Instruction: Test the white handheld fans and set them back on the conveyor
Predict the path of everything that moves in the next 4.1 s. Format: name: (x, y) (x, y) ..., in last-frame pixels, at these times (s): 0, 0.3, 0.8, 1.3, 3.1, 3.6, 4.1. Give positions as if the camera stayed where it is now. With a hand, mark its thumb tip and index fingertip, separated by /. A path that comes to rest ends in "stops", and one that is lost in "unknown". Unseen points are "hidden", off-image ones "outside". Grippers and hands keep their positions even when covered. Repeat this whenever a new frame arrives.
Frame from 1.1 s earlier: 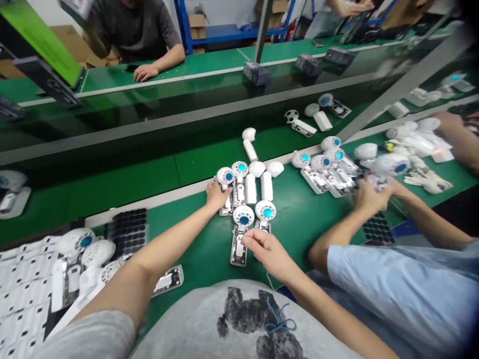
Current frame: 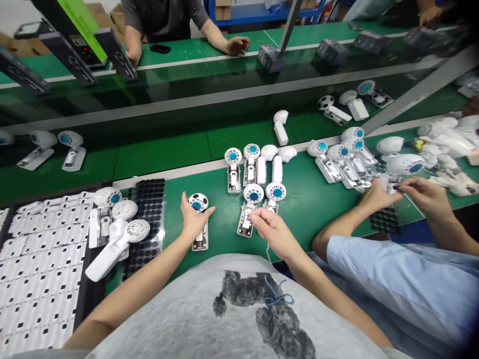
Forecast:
white charging cable: (251, 216) (237, 223) (244, 254) (235, 257) (225, 185) (223, 201) (226, 216)
soccer-pattern handheld fan: (199, 219) (202, 215) (228, 251) (224, 268) (221, 157) stops
white handheld fan: (72, 151) (72, 151) (72, 151) (72, 151) (160, 146) (209, 184) (213, 203)
left hand: (212, 209)/(188, 194) (211, 198)/(202, 194) (246, 212)/(227, 193) (236, 207)/(240, 204) (171, 135)/(175, 143) (228, 167)/(231, 178) (229, 182)/(235, 185)
right hand: (251, 214)/(250, 222) (241, 222)/(239, 230) (246, 255)/(249, 269) (235, 258)/(240, 272) (224, 184)/(225, 194) (226, 202)/(225, 208) (227, 215)/(230, 223)

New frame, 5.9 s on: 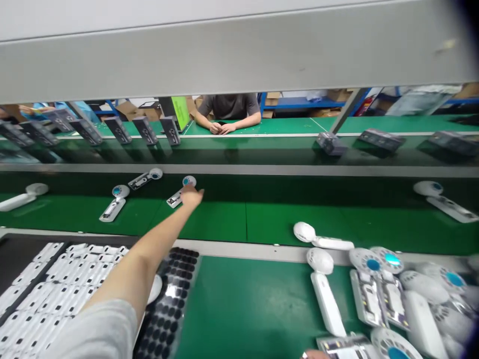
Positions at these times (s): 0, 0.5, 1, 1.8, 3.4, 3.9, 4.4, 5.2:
white charging cable: hidden (308, 321) (306, 358) outside outside hidden hidden outside
white handheld fan: (182, 192) (209, 200) (297, 335) outside (306, 296) (303, 286) stops
white handheld fan: (146, 178) (146, 178) (146, 178) (146, 178) (146, 178) (193, 177) (234, 206) outside
left hand: (206, 190)/(197, 185) (221, 199)/(216, 198) (290, 290)/(289, 292) outside/(313, 340) (316, 290)/(303, 281) (204, 179)/(194, 169) (233, 190)/(233, 204) (333, 353)/(319, 325)

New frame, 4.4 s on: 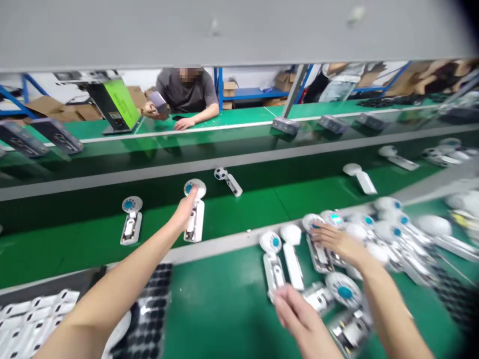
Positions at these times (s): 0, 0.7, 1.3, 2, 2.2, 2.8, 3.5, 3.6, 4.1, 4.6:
white charging cable: hidden outside outside (251, 315) (254, 311) (269, 326) outside outside outside (310, 356)
white handheld fan: (195, 209) outside (229, 310) (263, 268) (263, 268) (263, 268) (263, 268) (263, 268) (263, 268) hidden
white handheld fan: (132, 219) (132, 219) (132, 219) (132, 219) (172, 213) (247, 307) outside outside (220, 331) (262, 266)
left hand: (197, 190)/(200, 205) (297, 324)/(286, 301) (251, 292)/(238, 279) (193, 211)/(178, 208) (185, 207)/(176, 204) (264, 281)/(257, 283) (281, 347)/(269, 312) (278, 347)/(265, 312) (226, 306)/(219, 297) (266, 265)/(255, 254)

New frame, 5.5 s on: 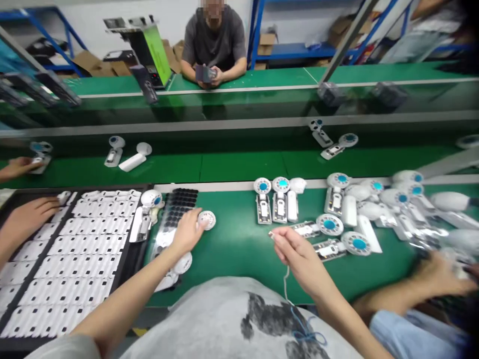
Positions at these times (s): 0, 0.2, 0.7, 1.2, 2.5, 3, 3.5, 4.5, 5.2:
white charging cable: (272, 234) (275, 236) (255, 228) (251, 241) (284, 241) (250, 223) (252, 222) (258, 229) (259, 234)
white handheld fan: (192, 228) (194, 226) (233, 211) (243, 228) (224, 200) (262, 198) stops
white handheld fan: (135, 158) (135, 158) (135, 158) (135, 158) (135, 158) (135, 158) (198, 157) (260, 215) (256, 226)
left hand: (204, 222)/(200, 209) (205, 228)/(201, 214) (227, 185)/(237, 203) (260, 214)/(248, 220) (233, 192)/(227, 195) (236, 178)/(231, 171) (200, 161)/(196, 158) (260, 197)/(264, 203) (265, 209)/(266, 210)
right hand: (274, 234)/(272, 240) (277, 235)/(274, 241) (259, 231)/(258, 237) (254, 241)/(255, 247) (287, 240)/(289, 251) (251, 221)/(253, 232) (253, 219)/(255, 231) (261, 229)/(261, 237) (259, 237)/(262, 246)

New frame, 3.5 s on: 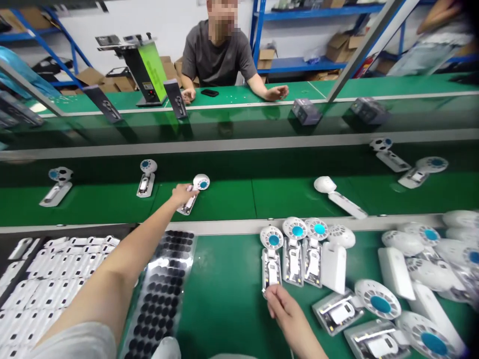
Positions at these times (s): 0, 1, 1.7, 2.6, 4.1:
white charging cable: (265, 292) (285, 356) outside (313, 337) (281, 325)
white handheld fan: (193, 193) outside outside (262, 254) (282, 251)
white handheld fan: (147, 177) (147, 177) (147, 177) (147, 177) (274, 330)
left hand: (197, 192)/(192, 188) (290, 315)/(290, 296) (297, 328)/(291, 302) (267, 245)/(264, 242) (282, 289)/(274, 279)
right hand: (266, 289)/(269, 307) outside outside (315, 336)/(310, 345) (283, 330)/(282, 333)

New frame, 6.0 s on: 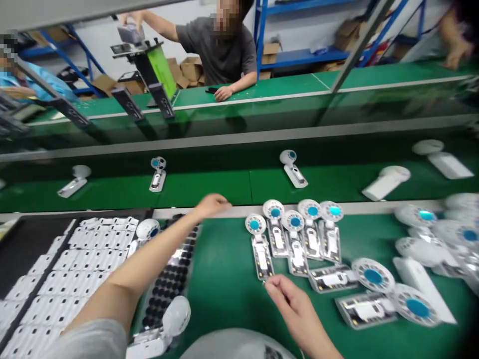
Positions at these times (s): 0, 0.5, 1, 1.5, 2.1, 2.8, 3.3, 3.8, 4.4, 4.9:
white charging cable: (265, 284) (265, 259) (265, 265) (281, 295) (270, 287) (314, 267) (307, 298) (288, 318) (289, 312) (258, 315)
soccer-pattern handheld fan: (158, 174) (170, 168) (247, 257) (274, 293) (263, 285) (269, 176) (252, 189) stops
white handheld fan: (161, 334) (161, 334) (161, 334) (161, 334) (161, 334) (155, 343) (151, 349) (187, 337) outside (226, 295)
left hand: (228, 204)/(222, 199) (182, 167)/(182, 168) (259, 234)/(256, 237) (286, 276)/(280, 251) (269, 262)/(263, 242) (273, 174)/(263, 171) (164, 333)/(165, 297) (198, 312)/(201, 298) (262, 335)/(260, 326) (228, 252)/(246, 276)
right hand: (268, 282)/(268, 296) (266, 257)/(266, 269) (268, 267)/(266, 272) (283, 300)/(285, 312) (275, 293)/(277, 305) (316, 264)/(311, 277) (308, 294)/(305, 293) (283, 327)/(282, 319) (270, 329)/(276, 300) (265, 321)/(266, 336)

